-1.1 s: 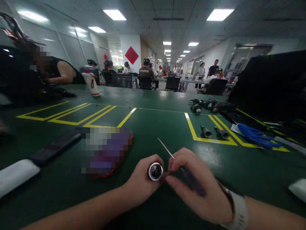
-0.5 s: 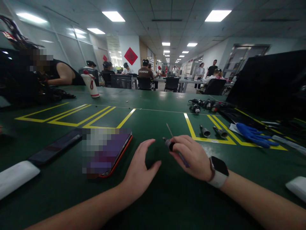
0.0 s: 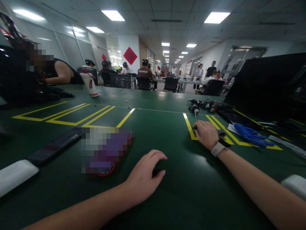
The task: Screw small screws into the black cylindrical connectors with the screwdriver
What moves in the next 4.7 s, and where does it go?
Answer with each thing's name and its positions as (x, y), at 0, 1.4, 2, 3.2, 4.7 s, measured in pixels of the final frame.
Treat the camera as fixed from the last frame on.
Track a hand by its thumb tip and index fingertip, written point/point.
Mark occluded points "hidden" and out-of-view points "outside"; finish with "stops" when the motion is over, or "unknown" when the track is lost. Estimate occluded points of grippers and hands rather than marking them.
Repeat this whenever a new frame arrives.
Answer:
purple-handled screwdriver: (197, 127) (180, 138) (191, 131) (191, 185) (188, 189)
black cylindrical connector: (195, 127) (190, 126) (188, 131) (171, 188) (173, 176)
left hand: (162, 172)/(169, 161) (170, 184)/(177, 177) (169, 183)/(178, 178) (166, 205)/(180, 181) (162, 184)/(182, 182)
right hand: (197, 129)/(194, 128) (176, 140)/(171, 138) (188, 134)/(186, 131) (182, 195)/(175, 186) (185, 200)/(174, 190)

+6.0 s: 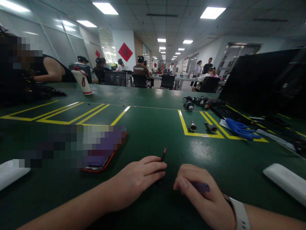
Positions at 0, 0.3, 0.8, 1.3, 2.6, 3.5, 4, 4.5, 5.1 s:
purple-handled screwdriver: (194, 187) (186, 186) (194, 184) (186, 198) (174, 203) (189, 184) (178, 199) (178, 204) (177, 205)
black cylindrical connector: (162, 162) (156, 156) (149, 154) (152, 159) (152, 163) (149, 159) (151, 161) (152, 164) (153, 167)
left hand: (153, 181)/(167, 177) (151, 164)/(160, 156) (148, 155)/(152, 145) (155, 164)/(158, 148) (152, 168)/(158, 156) (151, 161)/(154, 148) (154, 163)/(156, 150) (156, 165)/(157, 153) (155, 165)/(158, 157)
right hand: (180, 177)/(177, 196) (177, 176)/(175, 196) (183, 173)/(180, 194) (175, 197)/(168, 192) (166, 198)/(160, 202) (176, 174)/(181, 197) (171, 204)/(163, 199) (167, 200)/(164, 196) (168, 207)/(165, 201)

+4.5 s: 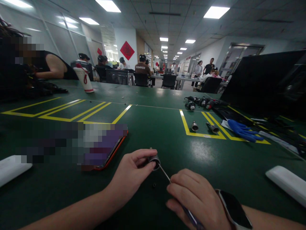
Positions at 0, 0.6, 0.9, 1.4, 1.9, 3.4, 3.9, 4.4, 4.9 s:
left hand: (158, 164)/(160, 152) (157, 164)/(161, 156) (157, 164)/(161, 157) (158, 165)/(162, 158) (157, 164)/(161, 157) (159, 164)/(158, 153) (157, 165)/(160, 157) (155, 166)/(160, 161) (155, 167)/(161, 162)
right hand: (171, 199)/(167, 195) (172, 206)/(167, 200) (172, 207)/(168, 201) (173, 207)/(168, 202) (174, 215)/(169, 213) (176, 195)/(168, 194) (170, 198)/(165, 197) (171, 203)/(166, 200) (170, 204)/(166, 202)

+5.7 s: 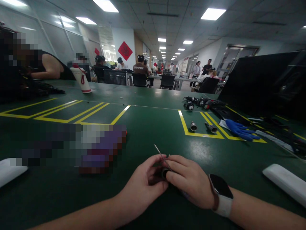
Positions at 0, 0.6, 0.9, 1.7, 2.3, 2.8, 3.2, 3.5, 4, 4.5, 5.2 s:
purple-handled screwdriver: (170, 167) (202, 128) (202, 128) (171, 175) (176, 161) (187, 157) (185, 166) (184, 168) (193, 189) (183, 175) (180, 166)
black cylindrical connector: (164, 172) (201, 129) (199, 127) (191, 116) stops
black cylindrical connector: (193, 126) (193, 126) (193, 126) (160, 168) (158, 161) (157, 154) (152, 153) (153, 156) (154, 158) stops
left hand: (169, 185)/(167, 159) (161, 183)/(167, 164) (161, 184)/(168, 168) (157, 200)/(174, 190) (155, 176)/(170, 169) (153, 174)/(167, 167) (153, 161)/(155, 147) (154, 165)/(156, 149) (157, 165)/(159, 148) (155, 165)/(157, 150) (156, 166)/(159, 151)
right hand: (170, 182)/(165, 183) (205, 134)/(200, 132) (200, 132)/(196, 129) (165, 186)/(158, 180) (172, 173)/(165, 157) (180, 151)/(175, 159) (179, 161)/(178, 175) (175, 164)/(175, 177) (183, 191)/(176, 192) (175, 173)/(174, 186) (171, 161)/(173, 177)

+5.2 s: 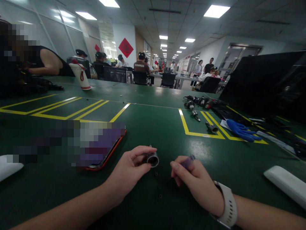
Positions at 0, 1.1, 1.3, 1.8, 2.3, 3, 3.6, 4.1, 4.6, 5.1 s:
purple-handled screwdriver: (181, 167) (183, 199) (180, 199) (180, 174) (182, 174) (182, 173) (182, 171) (183, 169) (183, 170) (192, 186)
black cylindrical connector: (153, 160) (152, 163) (152, 165) (151, 163) (152, 164) (153, 166) (154, 167) (156, 169) (154, 165) (150, 156)
left hand: (155, 166)/(158, 151) (153, 166)/(157, 158) (153, 166)/(157, 159) (152, 165)/(155, 156) (153, 164)/(156, 156) (155, 168)/(159, 160) (155, 170)/(160, 163) (158, 173)/(162, 166) (156, 166)/(160, 158) (153, 157)/(153, 144)
right hand: (171, 161)/(173, 177) (170, 197)/(162, 197) (168, 198)/(162, 198) (170, 170)/(171, 185) (173, 170)/(174, 184) (172, 169)/(172, 183) (171, 167)/(171, 180) (173, 164)/(173, 178) (172, 166)/(172, 180) (180, 184)/(175, 190)

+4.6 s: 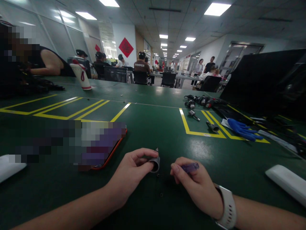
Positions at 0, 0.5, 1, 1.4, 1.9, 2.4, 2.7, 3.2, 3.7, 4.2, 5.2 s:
purple-handled screwdriver: (183, 169) (193, 184) (183, 189) (182, 195) (195, 183) (185, 179) (183, 166) (188, 181) (185, 192) (193, 171) (177, 144)
black cylindrical connector: (154, 164) (150, 155) (153, 160) (153, 162) (152, 161) (152, 159) (153, 158) (155, 160) (154, 162) (151, 153) (154, 133)
small dark ring screw: (162, 195) (162, 195) (162, 195) (162, 195) (162, 195) (160, 190) (158, 186) hidden hidden hidden hidden
left hand: (156, 165)/(160, 157) (154, 156)/(154, 144) (157, 160)/(158, 150) (156, 161)/(158, 152) (155, 160)/(157, 152) (154, 161)/(156, 150) (156, 162)/(156, 149) (156, 162)/(157, 152) (154, 161)/(158, 156) (158, 161)/(159, 143) (162, 137)/(160, 130)
right hand: (173, 165)/(173, 179) (181, 182)/(176, 188) (171, 187)/(165, 185) (170, 190)/(164, 190) (181, 178)/(182, 197) (171, 175)/(177, 196) (179, 154)/(179, 170) (177, 180)/(169, 181) (173, 188)/(164, 189) (185, 168)/(175, 173) (170, 142)/(167, 146)

